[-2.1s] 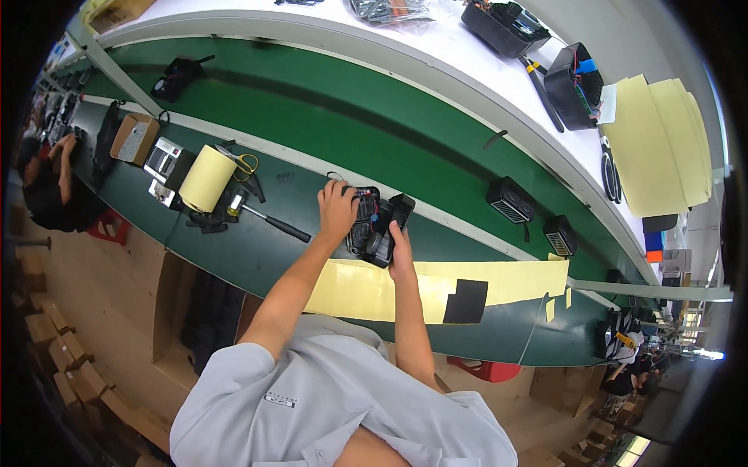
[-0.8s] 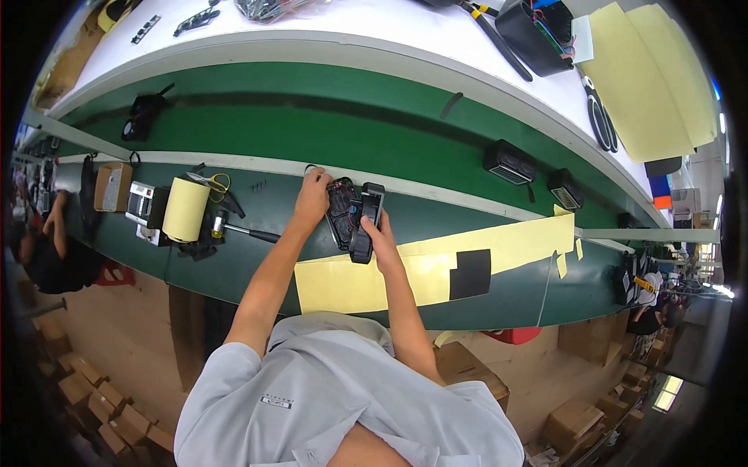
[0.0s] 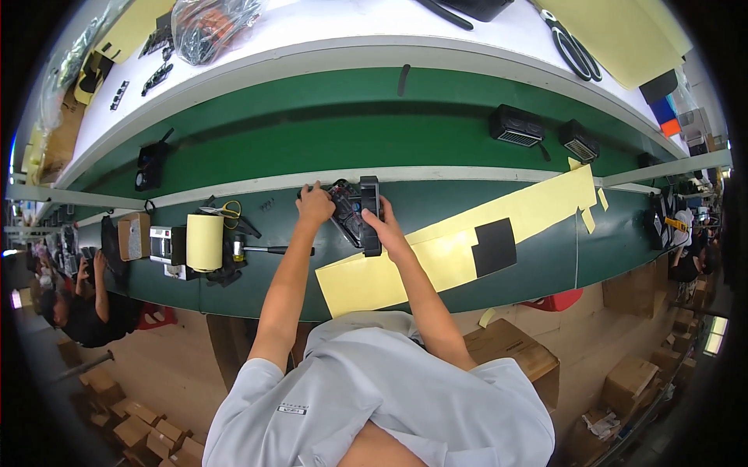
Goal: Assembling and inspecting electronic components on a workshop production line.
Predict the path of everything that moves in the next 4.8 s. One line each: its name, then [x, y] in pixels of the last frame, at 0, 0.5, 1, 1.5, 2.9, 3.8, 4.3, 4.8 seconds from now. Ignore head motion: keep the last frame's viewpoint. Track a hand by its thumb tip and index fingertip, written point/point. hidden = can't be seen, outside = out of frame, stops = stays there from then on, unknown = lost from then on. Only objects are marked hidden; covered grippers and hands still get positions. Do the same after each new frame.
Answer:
black portable speaker: [356, 215] [356, 215] [357, 217] [353, 217] [322, 217] [323, 216] [354, 208] [363, 199]
left hand: [330, 205]/[329, 199] [332, 205]/[328, 198] [341, 207]/[352, 197] [347, 209]/[355, 202] [347, 214]/[327, 198] [327, 202]/[329, 192] [343, 187]/[337, 186] [356, 182]/[351, 190]
right hand: [364, 210]/[376, 195] [362, 209]/[377, 194] [366, 207]/[378, 193] [371, 200]/[389, 188] [345, 222]/[366, 178] [349, 218]/[361, 176] [381, 168]/[395, 165] [404, 196]/[406, 204]

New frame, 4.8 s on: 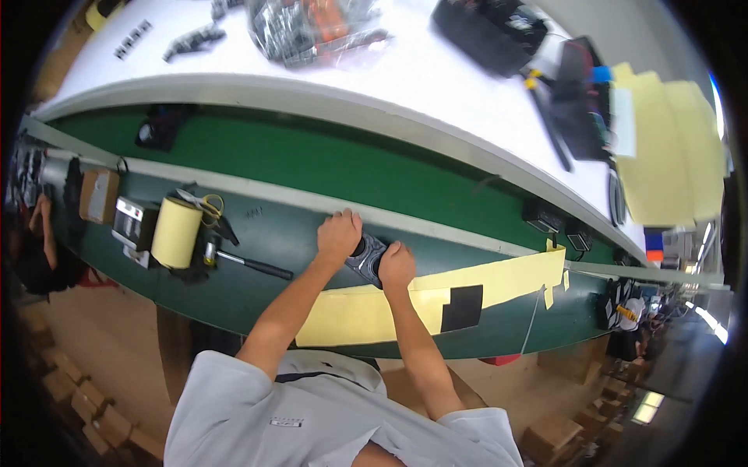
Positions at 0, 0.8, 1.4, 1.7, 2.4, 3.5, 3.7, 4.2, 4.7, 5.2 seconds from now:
black portable speaker: [367, 257] [367, 260] [355, 271] [398, 173] [429, 198] stops
black portable speaker: [161, 127] [161, 127] [161, 127] [161, 127] [161, 127] [161, 127] [161, 127] [161, 127] [207, 138] [265, 180]
small black foam pad: hidden hidden hidden hidden hidden [444, 292] [447, 325] [293, 262] [262, 282] [315, 273]
left hand: [354, 229]/[345, 233] [357, 224]/[349, 227] [313, 245]/[311, 242] [263, 324]/[259, 320] [356, 311]/[346, 303] [343, 307]/[332, 304] [353, 319]/[345, 317] [270, 247]/[271, 247] [218, 138]/[220, 135] [271, 192]/[269, 193]
right hand: [395, 254]/[392, 260] [367, 260]/[381, 245] [355, 261]/[361, 251] [392, 189]/[404, 162] [396, 249]/[405, 245] [440, 299]/[453, 299] [462, 315]/[474, 313] [313, 271]/[315, 260] [265, 286]/[267, 277] [327, 277]/[327, 273]

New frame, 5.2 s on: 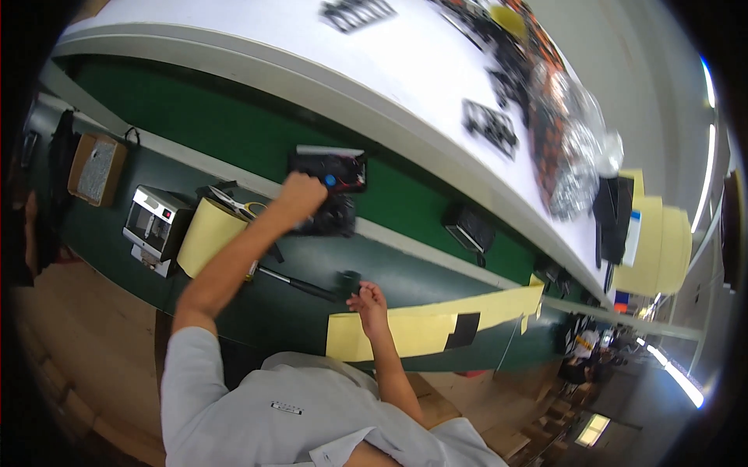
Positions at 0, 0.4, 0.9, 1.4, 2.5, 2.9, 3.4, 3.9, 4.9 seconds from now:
black portable speaker: [325, 190] [377, 260] [383, 265] [378, 262] [401, 272] [400, 273] [401, 267] [389, 267] [386, 264]
small black foam pad: [348, 284] [395, 286] [388, 281] hidden hidden hidden hidden hidden hidden
left hand: [312, 197]/[310, 197] [385, 266]/[368, 272] [371, 289]/[372, 279] [386, 301]/[396, 284] [373, 290]/[361, 263] [381, 267]/[389, 251] [379, 267]/[386, 252] [376, 265]/[369, 241] [375, 267]/[364, 241]
right hand: [363, 289]/[361, 284] [409, 280]/[405, 277] [389, 279]/[392, 278] [393, 281]/[399, 270] [423, 273]/[412, 264] [416, 275]/[407, 266] [405, 262]/[418, 249] [381, 277]/[411, 249] [374, 281]/[405, 246]

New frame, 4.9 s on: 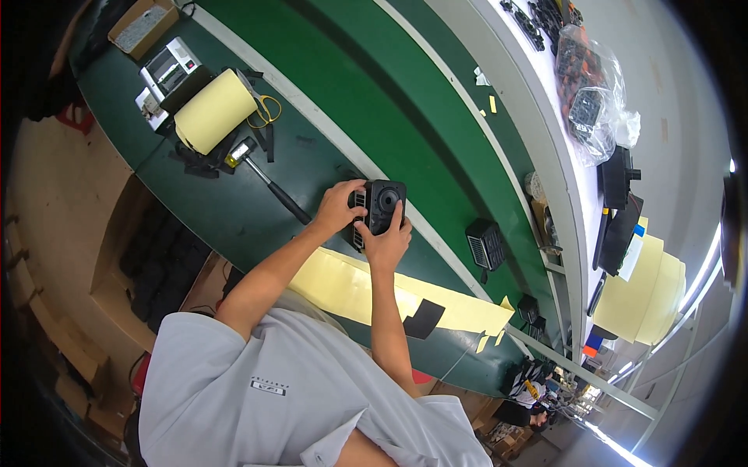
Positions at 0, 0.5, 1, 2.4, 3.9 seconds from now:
black portable speaker: [378, 210] [378, 213] [380, 213] [380, 214] [368, 224]
left hand: [364, 212]/[364, 181] [366, 211]/[364, 183] [368, 212]/[366, 187] [367, 214]/[363, 179] [364, 189]/[355, 188]
right hand: [357, 226]/[402, 203] [358, 230]/[401, 205] [359, 230]/[403, 206] [361, 231]/[404, 206] [404, 217]/[396, 221]

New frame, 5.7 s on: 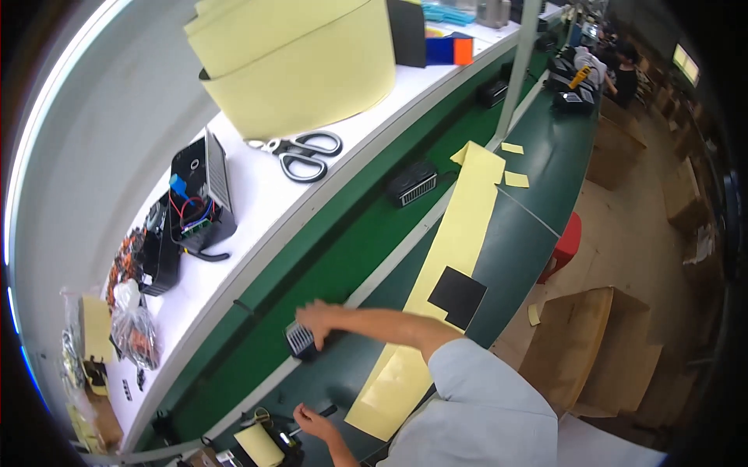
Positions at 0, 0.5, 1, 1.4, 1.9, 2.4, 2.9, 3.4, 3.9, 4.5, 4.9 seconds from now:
black portable speaker: [306, 336] [325, 268] [331, 245] stops
red plastic stool: hidden hidden [518, 424] [513, 422] [510, 407] [502, 400] [493, 390] [481, 378] stops
black portable speaker: hidden hidden hidden hidden hidden hidden hidden [530, 377] [550, 372] [583, 360] [508, 409]
left hand: [304, 409]/[304, 406] [357, 425]/[354, 421] [397, 380]/[398, 374] [454, 356]/[457, 347] [455, 359]/[452, 341] [455, 358]/[461, 343] [459, 353]/[465, 339] [443, 351]/[434, 337] [445, 366]/[430, 351] [497, 392]/[502, 384] [515, 409]/[515, 380]
right hand: [323, 349]/[308, 325] [338, 281]/[322, 268] [483, 395]/[481, 393] [497, 439]/[510, 435] [496, 419]/[512, 425] [569, 374]/[569, 370] [536, 364]/[538, 366] [534, 378]/[536, 376] [489, 364]/[494, 355] [589, 365]/[596, 354] [515, 410]/[520, 386]

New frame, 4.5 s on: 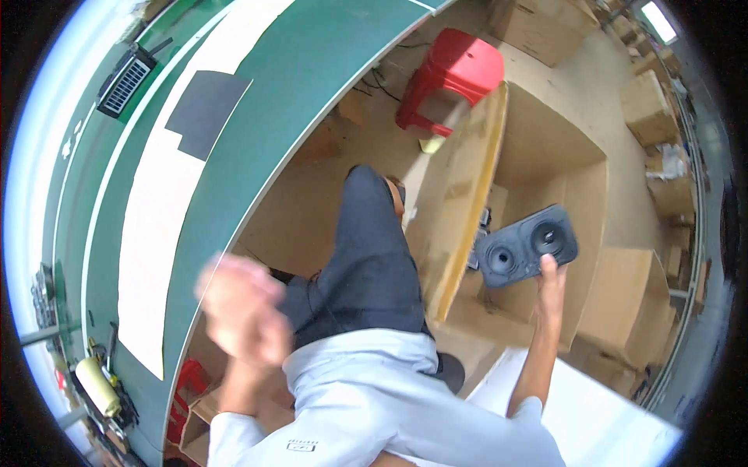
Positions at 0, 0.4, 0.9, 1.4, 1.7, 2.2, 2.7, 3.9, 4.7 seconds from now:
black portable speaker: [526, 246] [361, 344] [358, 332] [331, 352] [339, 317] [341, 319] [346, 323] [350, 323] [355, 323]
left hand: [277, 305]/[275, 284] [371, 349]/[360, 281] [370, 324]/[348, 280] [309, 296]/[341, 301] [360, 349]/[313, 280] [359, 335]/[327, 280] [348, 331]/[336, 297] [351, 323]/[346, 291] [355, 323]/[352, 290]
right hand: [542, 257]/[550, 240] [378, 348]/[392, 294] [358, 306]/[356, 269] [347, 379]/[301, 335] [340, 333]/[339, 258] [351, 311]/[361, 244] [354, 323]/[352, 287] [403, 287]/[373, 260] [383, 275]/[364, 285]

